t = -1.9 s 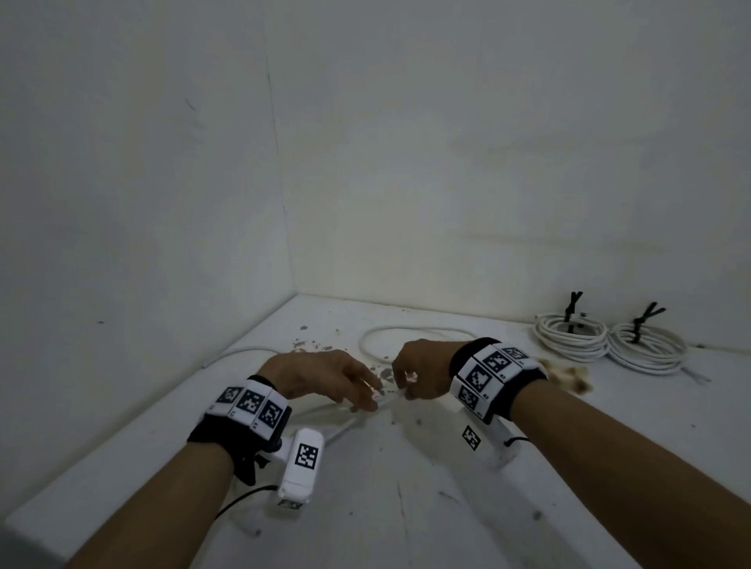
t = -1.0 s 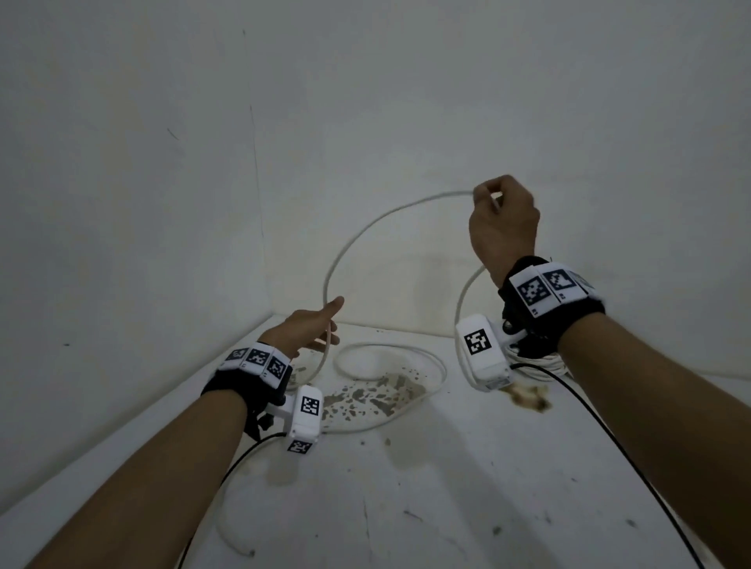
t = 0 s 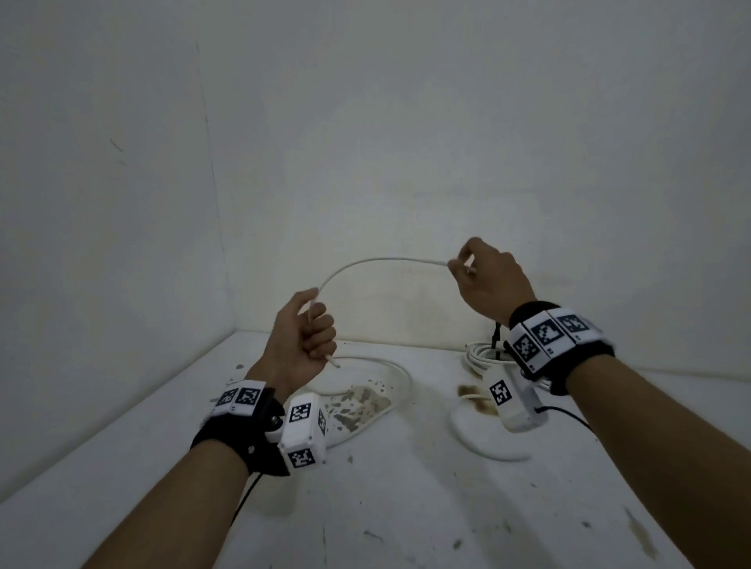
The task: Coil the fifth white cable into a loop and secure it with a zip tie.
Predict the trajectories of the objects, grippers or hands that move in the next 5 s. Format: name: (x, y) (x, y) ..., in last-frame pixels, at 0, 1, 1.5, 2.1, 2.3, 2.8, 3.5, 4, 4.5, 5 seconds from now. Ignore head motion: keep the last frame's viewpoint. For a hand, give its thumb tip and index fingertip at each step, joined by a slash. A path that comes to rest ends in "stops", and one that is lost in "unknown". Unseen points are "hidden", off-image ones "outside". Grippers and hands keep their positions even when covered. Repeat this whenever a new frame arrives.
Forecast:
white cable: (393, 259) (388, 359) (404, 331) (366, 298) (358, 294) (346, 338) (358, 355) (383, 328) (394, 340) (401, 341)
left hand: (320, 296)/(310, 315) (401, 341)/(402, 361) (391, 322)/(360, 351) (307, 302)/(288, 326) (294, 294)/(274, 318) (296, 288)/(285, 309) (369, 309)/(378, 322) (381, 299)/(382, 333) (384, 312)/(355, 342) (379, 308)/(353, 334)
right hand: (450, 264)/(460, 273) (396, 355)/(429, 343) (412, 315)/(447, 311) (439, 317)/(464, 347) (446, 319)/(468, 346) (378, 379)/(416, 396) (356, 325)/(369, 352) (381, 307)/(414, 308) (394, 306)/(421, 317) (404, 337)/(417, 357)

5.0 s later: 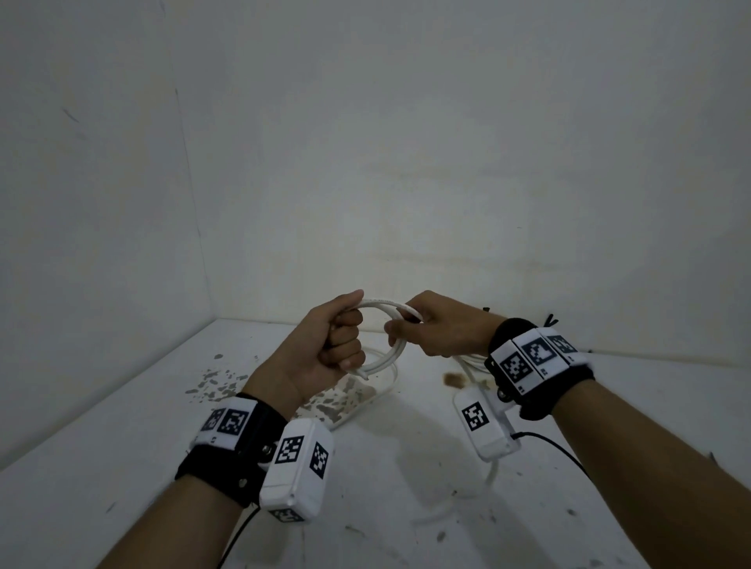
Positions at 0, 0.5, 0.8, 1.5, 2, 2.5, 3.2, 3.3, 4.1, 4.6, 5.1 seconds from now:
white cable: (385, 328) (378, 327) (367, 314) (353, 332) (362, 344) (392, 348) (382, 347) (381, 347) (387, 358) (399, 369) (434, 369)
left hand: (361, 294)/(333, 322) (349, 287)/(329, 317) (321, 285)/(311, 310) (302, 299)/(295, 304) (358, 305)/(370, 323) (378, 308)/(384, 337) (367, 302)/(347, 332) (366, 300)/(345, 329) (394, 303)/(361, 331) (404, 314)/(390, 346) (421, 377)/(424, 372)
right hand: (388, 325)/(402, 345) (390, 316)/(405, 336) (428, 346)/(426, 358) (386, 366)/(376, 372) (361, 321)/(370, 325) (379, 307)/(406, 313) (411, 319)/(389, 316) (412, 324)/(389, 320) (392, 333)/(398, 361) (405, 343)/(389, 340) (436, 334)/(429, 341)

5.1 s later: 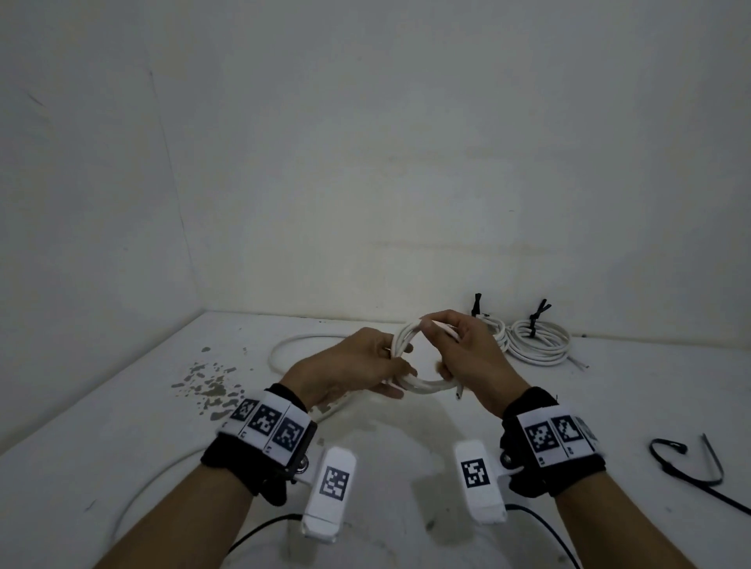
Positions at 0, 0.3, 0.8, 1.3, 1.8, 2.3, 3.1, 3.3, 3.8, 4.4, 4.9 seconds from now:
white cable: (422, 357) (434, 367) (432, 375) (434, 384) (434, 377) (488, 402) (596, 417) (594, 416) (538, 402) (470, 387) (461, 387)
black zip tie: (684, 476) (684, 476) (684, 476) (684, 476) (684, 476) (689, 449) (695, 414) (697, 407) (618, 387) (490, 346) (490, 347)
left hand: (409, 365)/(413, 360) (410, 367)/(425, 368) (425, 331)/(419, 357) (430, 338)/(416, 365) (427, 338)/(415, 358) (477, 360)/(475, 383) (575, 371)/(578, 395) (572, 370)/(576, 394) (512, 355)/(522, 385) (459, 333)/(462, 364) (458, 345)/(461, 353)
right hand: (424, 320)/(418, 328) (431, 334)/(425, 342) (439, 343)/(430, 342) (438, 335)/(437, 350) (448, 329)/(455, 350) (557, 395)/(571, 412) (654, 433)/(661, 428) (652, 394)/(658, 406) (574, 378)/(580, 382) (472, 367)/(480, 369) (466, 370)/(474, 370)

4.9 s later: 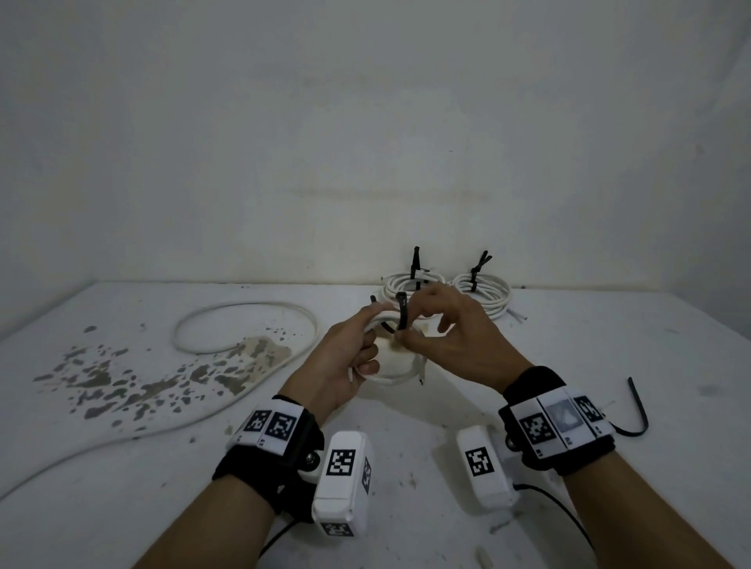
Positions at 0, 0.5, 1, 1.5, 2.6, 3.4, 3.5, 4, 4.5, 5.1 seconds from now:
white cable: (393, 352) (393, 367) (384, 370) (397, 373) (370, 340) (375, 335) (378, 340) (373, 337) (383, 342) (362, 327)
black zip tie: (401, 311) (404, 320) (402, 323) (418, 335) (393, 323) (392, 301) (391, 313) (392, 308) (400, 306) (362, 297)
left hand: (389, 305)/(393, 314) (396, 308)/(405, 301) (396, 316)/(411, 322) (413, 314)/(421, 337) (375, 280)/(390, 289) (379, 273)/(398, 284) (375, 274)/(399, 289) (372, 276)/(394, 292) (380, 282)/(403, 294) (356, 297)/(354, 306)
right hand: (397, 334)/(405, 333) (413, 306)/(407, 292) (405, 315)/(399, 306) (424, 297)/(427, 316) (389, 304)/(382, 315) (398, 302)/(403, 315) (397, 305)/(403, 318) (401, 309)/(405, 315) (404, 296)/(406, 314) (380, 334)/(378, 337)

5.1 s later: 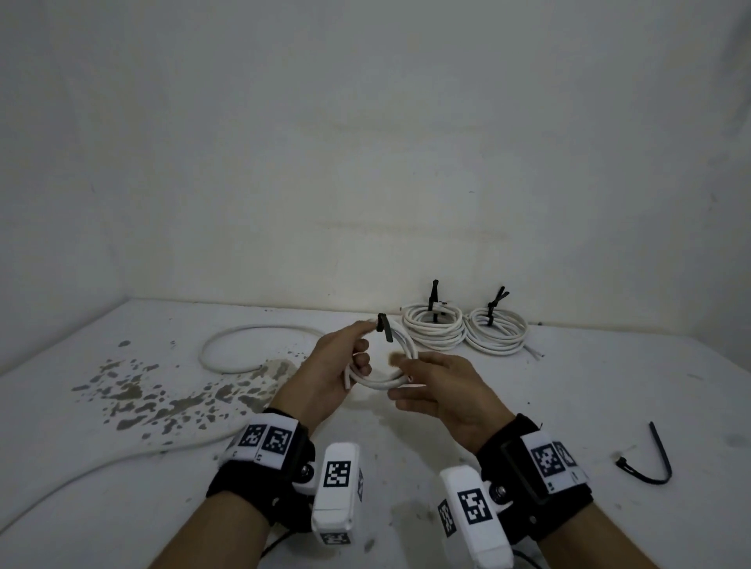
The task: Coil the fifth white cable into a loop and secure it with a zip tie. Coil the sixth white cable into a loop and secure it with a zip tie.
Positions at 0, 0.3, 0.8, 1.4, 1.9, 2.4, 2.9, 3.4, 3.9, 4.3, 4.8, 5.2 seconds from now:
white cable: (383, 355) (378, 341) (369, 318) (361, 321) stops
white cable: (235, 433) (235, 433) (235, 433) (235, 433) (235, 433) (46, 344) (100, 339) (155, 362) (184, 282) (190, 261) (204, 282) (155, 328)
black zip tie: (384, 326) (381, 317) (373, 300) stops
left hand: (377, 326)/(375, 334) (359, 349)/(364, 345) (354, 326)/(347, 326) (325, 309)/(326, 313) (197, 361)/(206, 364) (108, 391)/(112, 395) (162, 246)/(166, 251) (252, 283)/(272, 296) (219, 279)/(173, 319) (160, 248)/(130, 292) (185, 258)/(151, 289) (172, 251)/(167, 284)
right hand: (399, 363)/(397, 366) (395, 343)/(397, 352) (379, 331)/(379, 338) (379, 342)/(366, 339) (202, 452)/(184, 429) (173, 325)/(180, 335) (214, 355)/(220, 350) (237, 394)/(267, 416) (299, 267)/(359, 291) (320, 295)/(363, 322) (329, 308)/(368, 342) (258, 358)/(289, 365)

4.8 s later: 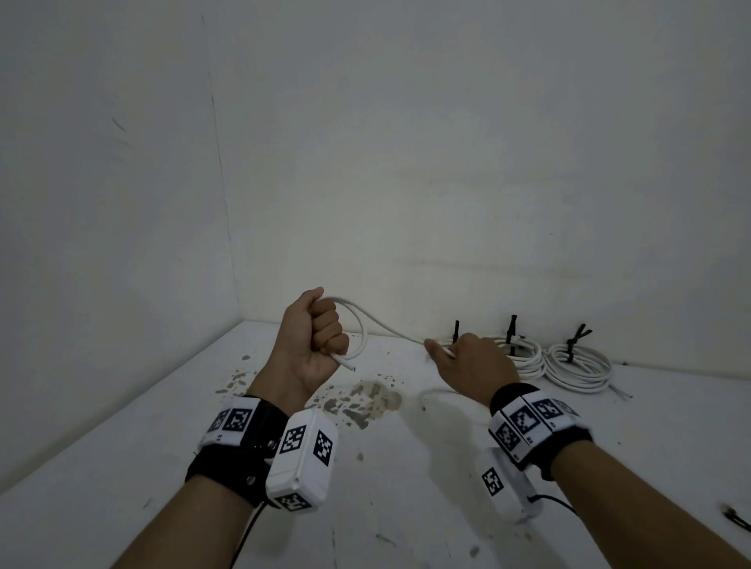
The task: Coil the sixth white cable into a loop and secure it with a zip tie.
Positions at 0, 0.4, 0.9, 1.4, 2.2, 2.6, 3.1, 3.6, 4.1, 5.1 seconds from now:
white cable: (370, 318) (352, 351) (361, 379) (400, 358) (401, 345) (402, 342) (408, 351) (391, 335) (360, 336) (403, 364)
left hand: (324, 294)/(308, 319) (310, 288)/(312, 315) (365, 311)/(385, 328) (388, 312)/(388, 354) (383, 306)/(371, 342) (383, 308)/(367, 337) (390, 313)/(378, 341) (350, 311)/(344, 330) (321, 317)/(315, 321) (395, 313)/(386, 350)
right hand: (428, 339)/(464, 371) (385, 377)/(406, 385) (366, 341)/(380, 367) (387, 327)/(424, 329) (411, 354)/(433, 364) (412, 360)/(416, 364) (419, 354)/(426, 366) (464, 359)/(463, 380) (423, 375)/(430, 387) (437, 313)/(427, 325)

